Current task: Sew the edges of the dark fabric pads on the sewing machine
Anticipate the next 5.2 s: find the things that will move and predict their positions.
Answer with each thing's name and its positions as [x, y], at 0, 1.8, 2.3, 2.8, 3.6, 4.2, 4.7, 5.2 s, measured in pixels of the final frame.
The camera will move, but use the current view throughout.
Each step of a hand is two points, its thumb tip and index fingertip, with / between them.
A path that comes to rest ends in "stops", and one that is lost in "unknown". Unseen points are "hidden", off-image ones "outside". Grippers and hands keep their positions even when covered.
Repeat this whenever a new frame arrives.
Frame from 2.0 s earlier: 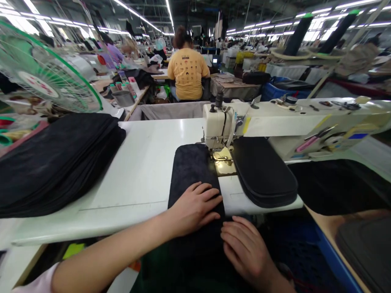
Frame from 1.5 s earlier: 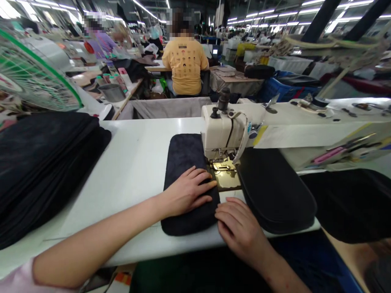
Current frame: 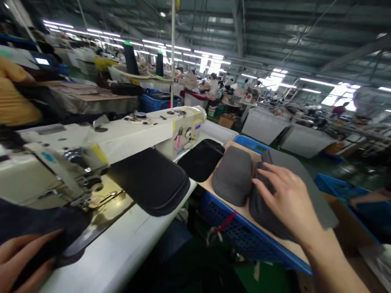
long grey foam insert: [296, 186] outside outside outside [46, 289] hidden hidden hidden
right hand: [254, 182]/[254, 174] outside unknown

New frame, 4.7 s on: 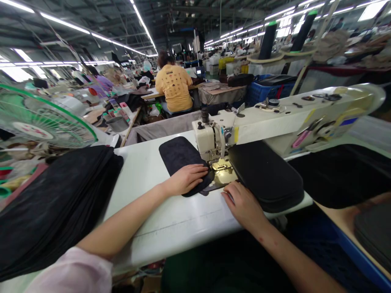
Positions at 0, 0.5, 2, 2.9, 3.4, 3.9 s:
dark suede-like fabric pad cover: [185, 165] [186, 163] [169, 188] [169, 179] [165, 195] [193, 241]
left hand: [202, 180]/[210, 174] [201, 184]/[213, 181] [214, 186]/[216, 182] [202, 180]/[213, 179] [205, 179]/[213, 176] [214, 179]/[216, 175]
right hand: [224, 192]/[224, 196] [225, 192]/[225, 196] [226, 193]/[226, 197] [225, 192]/[225, 196] [224, 193]/[225, 196] [220, 207]/[216, 206]

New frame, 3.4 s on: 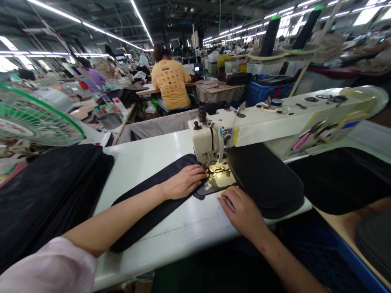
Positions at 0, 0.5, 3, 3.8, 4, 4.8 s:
dark suede-like fabric pad cover: [158, 200] [187, 248] outside stops
stiff black rounded panel: [265, 176] [265, 176] [264, 173] [265, 273] [189, 236] [182, 204]
left hand: [201, 182]/[210, 178] [211, 182]/[213, 178] [136, 190]/[131, 171] [239, 229]/[233, 216] [173, 205]/[172, 205] [196, 199]/[195, 177]
right hand: [222, 197]/[223, 201] [217, 214]/[213, 212] [267, 198]/[262, 191] unknown

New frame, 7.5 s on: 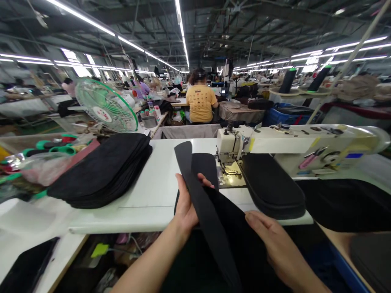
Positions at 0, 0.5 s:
soft black fabric piece: [223, 228] [235, 213]
left hand: [187, 172]/[199, 177] [187, 185]/[192, 184]
right hand: [246, 212]/[234, 219] [265, 199]/[262, 202]

